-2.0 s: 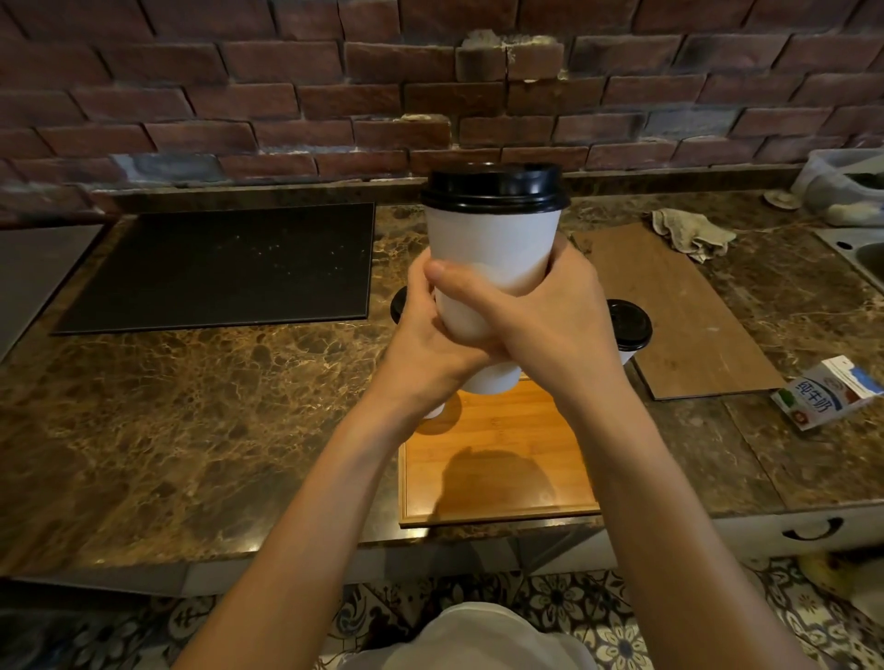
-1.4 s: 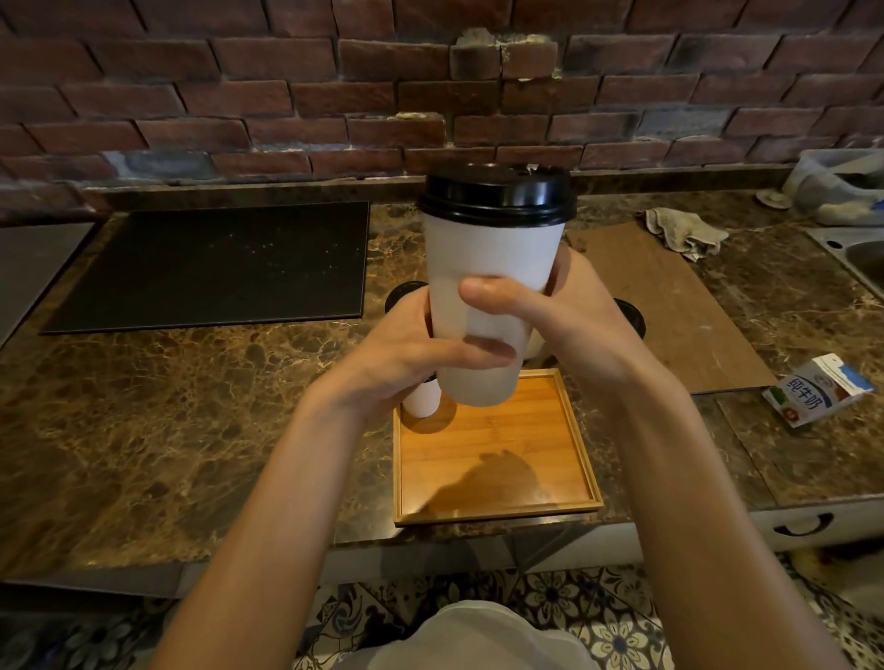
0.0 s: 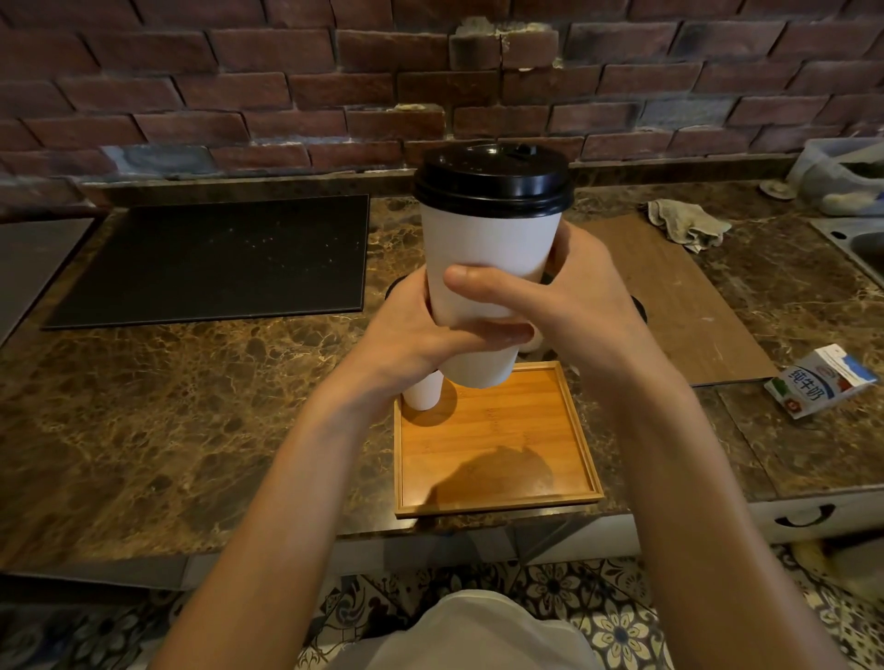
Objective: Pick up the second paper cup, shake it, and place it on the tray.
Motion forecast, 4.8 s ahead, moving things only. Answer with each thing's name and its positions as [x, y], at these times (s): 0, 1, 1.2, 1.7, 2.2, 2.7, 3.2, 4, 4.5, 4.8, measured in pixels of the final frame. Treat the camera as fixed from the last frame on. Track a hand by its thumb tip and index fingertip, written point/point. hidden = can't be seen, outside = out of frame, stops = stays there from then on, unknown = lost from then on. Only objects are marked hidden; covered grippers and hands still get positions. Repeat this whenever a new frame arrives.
white paper cup with black lid: [489, 257] [496, 250] [499, 252] [499, 261] [497, 258] [498, 254] [504, 267] [497, 255] [504, 259] [505, 271]
left hand: [517, 338]/[499, 267] [516, 322]/[487, 264] [519, 328]/[491, 261] [520, 331]/[516, 278] [532, 337]/[500, 263] [519, 333]/[482, 260] [525, 349]/[515, 279] [520, 330]/[485, 263] [533, 333]/[508, 269] [525, 348]/[519, 292]
right hand: [452, 277]/[479, 220] [449, 259]/[505, 210] [450, 256]/[506, 210] [481, 259]/[486, 226] [468, 250]/[494, 208] [449, 251]/[508, 204] [480, 270]/[485, 226] [449, 257]/[503, 211] [477, 260]/[497, 213] [496, 270]/[481, 233]

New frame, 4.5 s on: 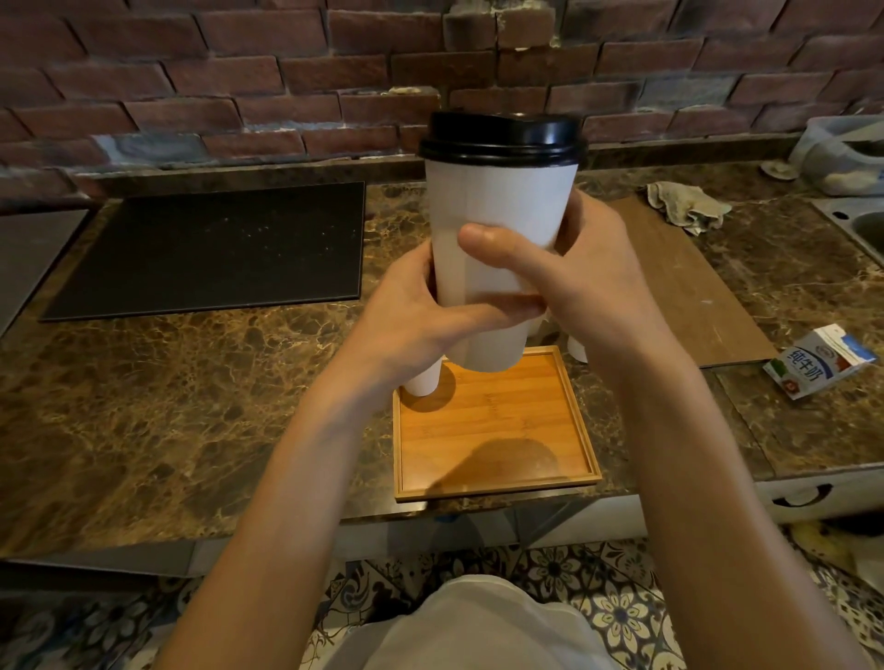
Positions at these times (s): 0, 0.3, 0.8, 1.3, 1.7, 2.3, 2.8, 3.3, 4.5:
left hand: [527, 309]/[502, 246] [518, 324]/[513, 268] [511, 304]/[474, 239] [525, 309]/[496, 236] [512, 308]/[505, 249] [516, 302]/[493, 244] [517, 299]/[495, 234] [524, 293]/[507, 241] [500, 318]/[499, 252]
right hand: [469, 234]/[490, 188] [487, 243]/[474, 208] [435, 230]/[490, 190] [453, 233]/[490, 184] [479, 235]/[475, 208] [447, 228]/[510, 181] [450, 223]/[507, 179] [460, 239]/[471, 199] [462, 244]/[459, 208]

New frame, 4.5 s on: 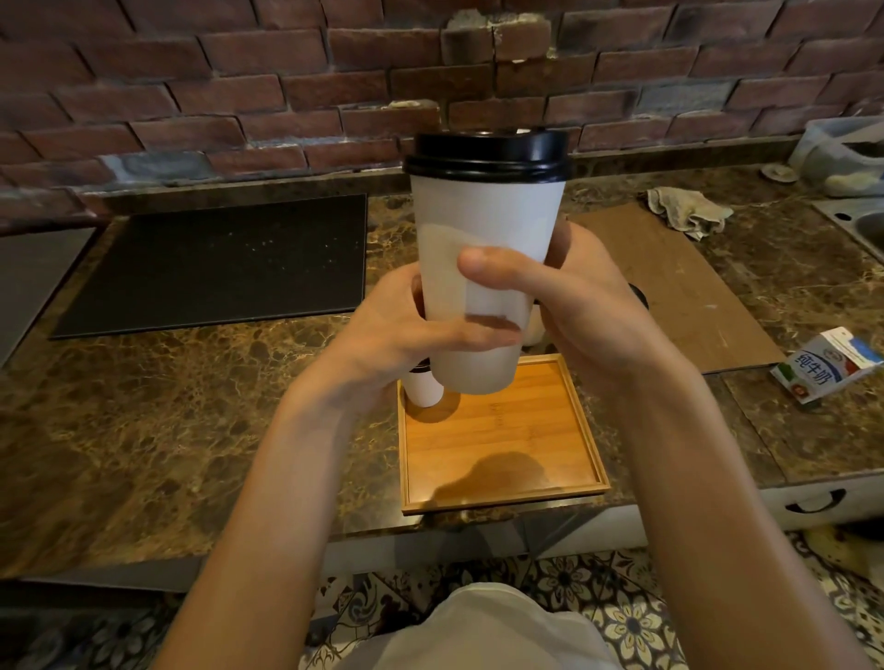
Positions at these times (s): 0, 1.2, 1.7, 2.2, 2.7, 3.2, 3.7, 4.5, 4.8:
white paper cup with black lid: [483, 253] [492, 237] [484, 247] [489, 234] [502, 235] [501, 254] [498, 242] stops
left hand: [504, 333]/[501, 267] [504, 318]/[498, 255] [509, 322]/[497, 261] [513, 311]/[484, 251] [521, 307]/[498, 248] [534, 325]/[514, 261] [523, 316]/[496, 261] [527, 315]/[516, 261] [523, 312]/[514, 261]
right hand: [464, 262]/[460, 225] [450, 249]/[489, 186] [455, 265]/[465, 216] [434, 244]/[496, 187] [451, 232]/[500, 189] [476, 251]/[476, 218] [446, 242]/[505, 191] [475, 249]/[481, 211] [457, 250]/[481, 207]

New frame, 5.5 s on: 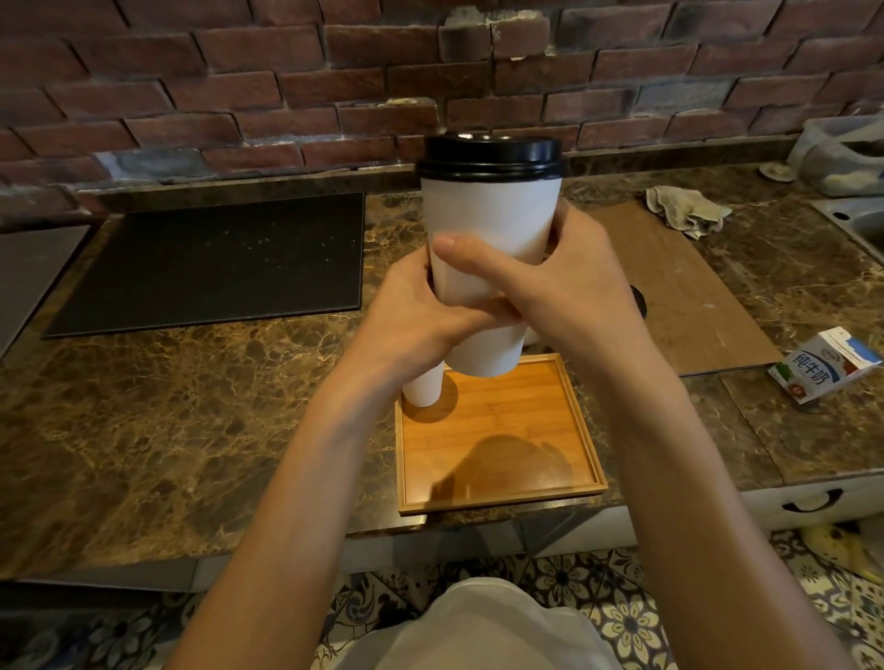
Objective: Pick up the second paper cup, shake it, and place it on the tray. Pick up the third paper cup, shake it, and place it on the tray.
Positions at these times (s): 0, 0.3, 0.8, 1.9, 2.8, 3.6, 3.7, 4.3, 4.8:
white paper cup with black lid: [489, 246] [501, 237] [497, 232] [490, 309] [450, 430] [413, 430] stops
white paper cup with black lid: hidden hidden hidden [407, 297] [407, 297] [407, 297] [407, 297] [407, 297] [393, 272]
left hand: [517, 310]/[495, 253] [530, 309]/[515, 258] [519, 312]/[510, 268] [368, 365]/[339, 326] [372, 443]/[353, 416] stops
right hand: [444, 239]/[493, 203] [475, 232]/[484, 205] [470, 224]/[484, 198] [457, 360]/[502, 264] [428, 474]/[463, 404] [397, 494]/[417, 403] [431, 496]/[418, 407] [448, 324]/[371, 269] [413, 289]/[370, 230]

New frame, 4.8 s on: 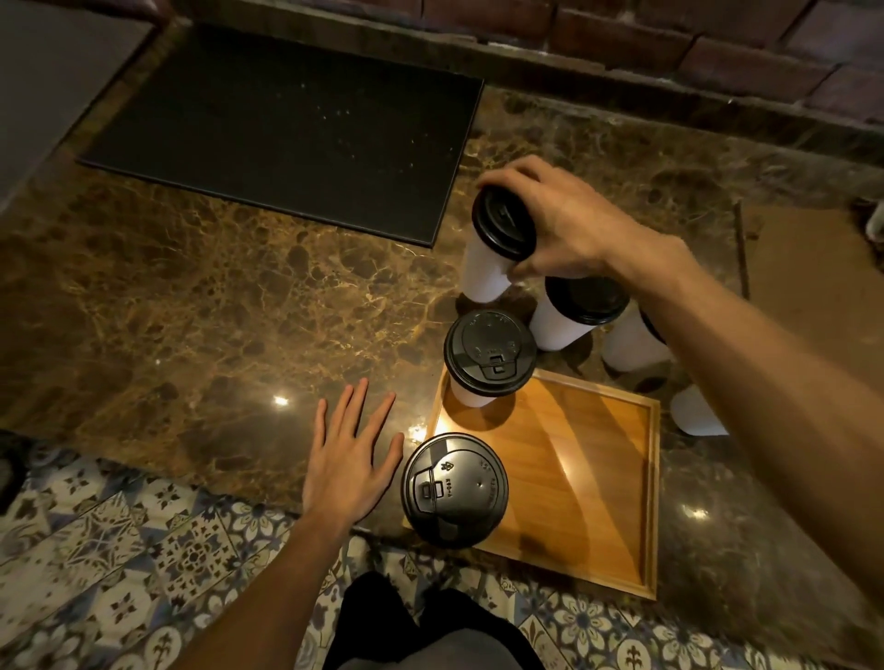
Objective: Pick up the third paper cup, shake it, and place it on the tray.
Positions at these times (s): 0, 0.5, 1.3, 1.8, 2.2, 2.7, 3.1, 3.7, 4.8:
white paper cup with black lid: [496, 244] [756, 180] hidden outside hidden hidden hidden hidden hidden
left hand: [399, 431]/[386, 389] [404, 443]/[386, 388] [401, 400]/[430, 365] outside/[654, 510] outside/[701, 575] outside/[823, 550] outside/[849, 484] outside/[815, 565] unknown
right hand: [512, 272]/[484, 166] [713, 198]/outside outside unknown

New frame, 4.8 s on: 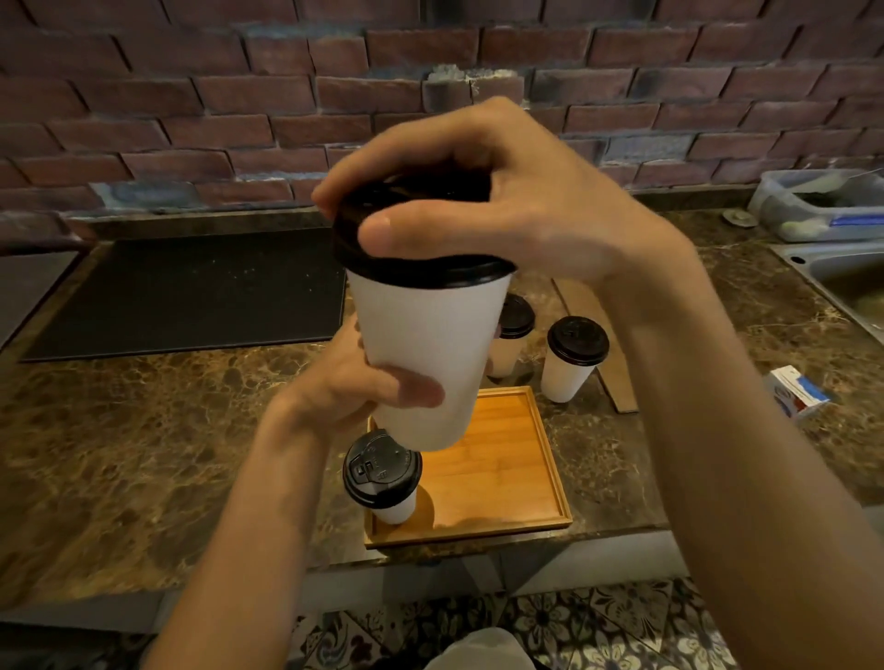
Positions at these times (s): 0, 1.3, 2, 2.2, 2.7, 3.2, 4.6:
white paper cup with black lid: [428, 307] [420, 287] [464, 306] [467, 304] [460, 302] [457, 297] [452, 283]
left hand: [437, 405]/[477, 305] [467, 337]/[437, 257] [503, 388]/[480, 305] [501, 389]/[504, 335] [488, 378]/[482, 343] [485, 372]/[479, 324] [476, 361]/[459, 302]
right hand: [353, 208]/[326, 194] [456, 223]/[479, 145] [410, 317]/[445, 266] [413, 312]/[445, 266] [408, 316]/[464, 261] [417, 311]/[450, 260] [390, 302]/[464, 239]

